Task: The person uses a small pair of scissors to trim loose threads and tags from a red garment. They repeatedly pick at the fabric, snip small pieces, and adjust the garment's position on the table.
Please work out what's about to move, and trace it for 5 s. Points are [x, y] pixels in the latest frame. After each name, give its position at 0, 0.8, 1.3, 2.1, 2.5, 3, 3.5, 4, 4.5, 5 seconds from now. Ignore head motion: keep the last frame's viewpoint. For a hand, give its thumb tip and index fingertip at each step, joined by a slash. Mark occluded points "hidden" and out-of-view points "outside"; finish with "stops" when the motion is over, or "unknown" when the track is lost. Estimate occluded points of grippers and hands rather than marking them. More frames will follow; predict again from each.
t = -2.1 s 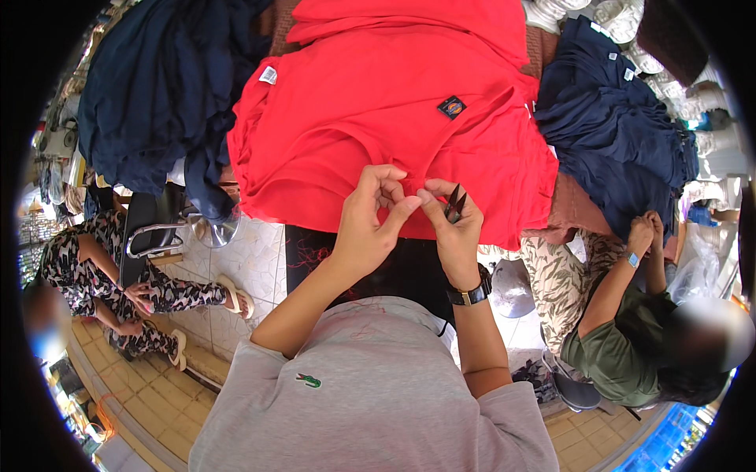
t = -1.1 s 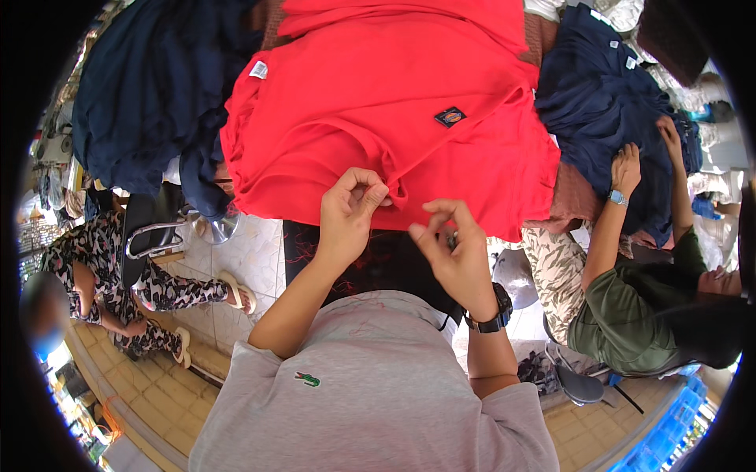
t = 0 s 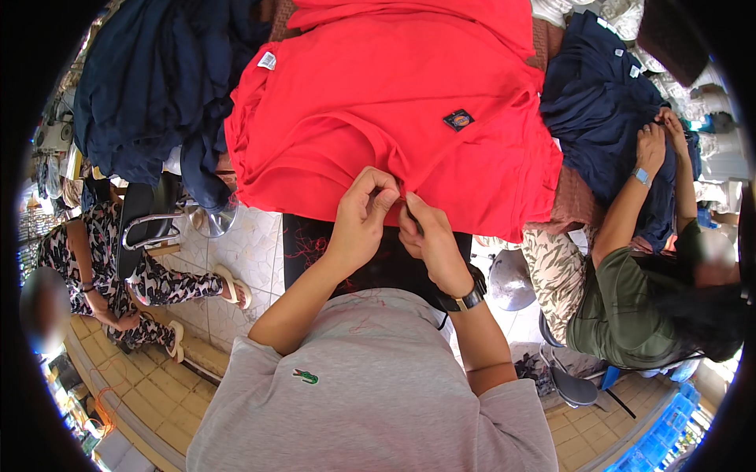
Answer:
small black thread snips: [413, 219] [419, 222] [453, 211] [444, 213] [446, 211] [449, 213] [420, 229] [447, 213] [443, 226] [420, 228]
left hand: [398, 190]/[395, 195] [400, 199]/[398, 206] [395, 205]/[394, 210] [408, 184]/[406, 177] [411, 193]/[409, 177] [407, 193]/[404, 192] [409, 205]/[405, 206] [409, 195]/[407, 191] [409, 192]/[406, 195] [409, 195]/[406, 200]
right hand: [419, 191]/[415, 232] [422, 187]/[411, 230] [435, 197]/[434, 206] [420, 199]/[422, 192] [422, 199]/[423, 190] [427, 199]/[427, 200] [428, 197]/[411, 233] [421, 208]/[430, 196] [417, 211]/[426, 223] [431, 204]/[405, 227]

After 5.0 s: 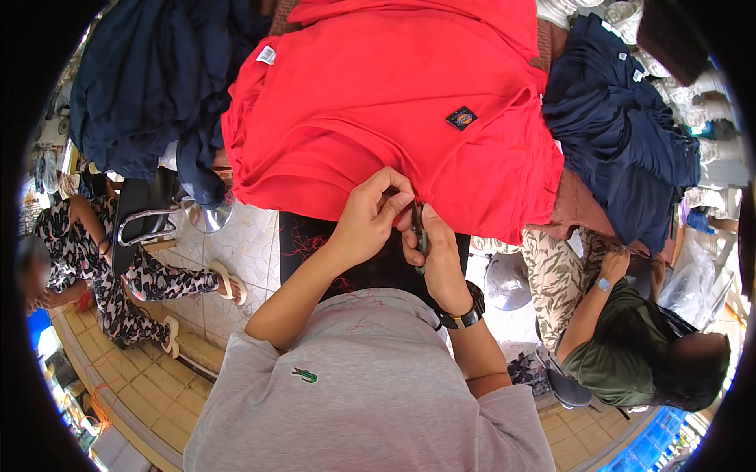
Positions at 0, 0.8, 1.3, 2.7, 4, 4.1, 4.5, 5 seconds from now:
small black thread snips: [419, 229] [426, 229] [465, 211] [451, 225] [428, 230] [428, 231] [428, 231] [432, 237]
left hand: [409, 195]/[406, 200] [414, 203]/[412, 205] [421, 222]/[412, 203] [409, 191]/[408, 193] [412, 195]/[408, 199] [412, 198]/[408, 202] [415, 198]/[410, 202] [399, 205]/[397, 206]
right hand: [431, 205]/[404, 227] [427, 195]/[416, 222] [437, 207]/[439, 190] [450, 210]/[433, 211] [434, 207]/[416, 236] [433, 208]/[415, 236] [430, 203]/[415, 231] [430, 210]/[427, 232]

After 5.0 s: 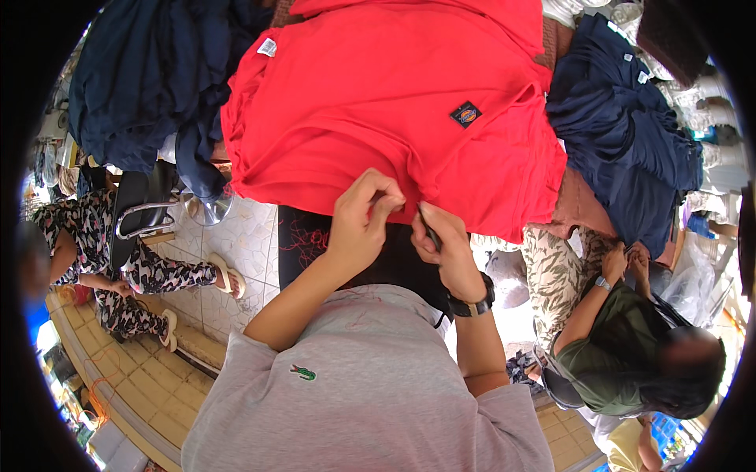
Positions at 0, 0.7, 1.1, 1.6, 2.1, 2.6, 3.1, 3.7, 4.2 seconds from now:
small black thread snips: [431, 234] [453, 204] [451, 206] [455, 216] [424, 224] [431, 226] [465, 214] [477, 196] [468, 190]
left hand: [398, 200]/[396, 202] [419, 179]/[431, 170] [413, 176]/[414, 171] [411, 183]/[405, 180] [409, 186]/[406, 185] [414, 188]/[414, 188] [389, 205]/[381, 195] [416, 195]/[414, 181] [389, 167]/[391, 156]
right hand: [430, 206]/[426, 228] [427, 195]/[432, 182] [428, 194]/[430, 181] [435, 196]/[435, 187] [437, 201]/[406, 226] [434, 194]/[418, 223] [436, 204]/[446, 194] [452, 183]/[461, 191] [439, 177]/[452, 173]

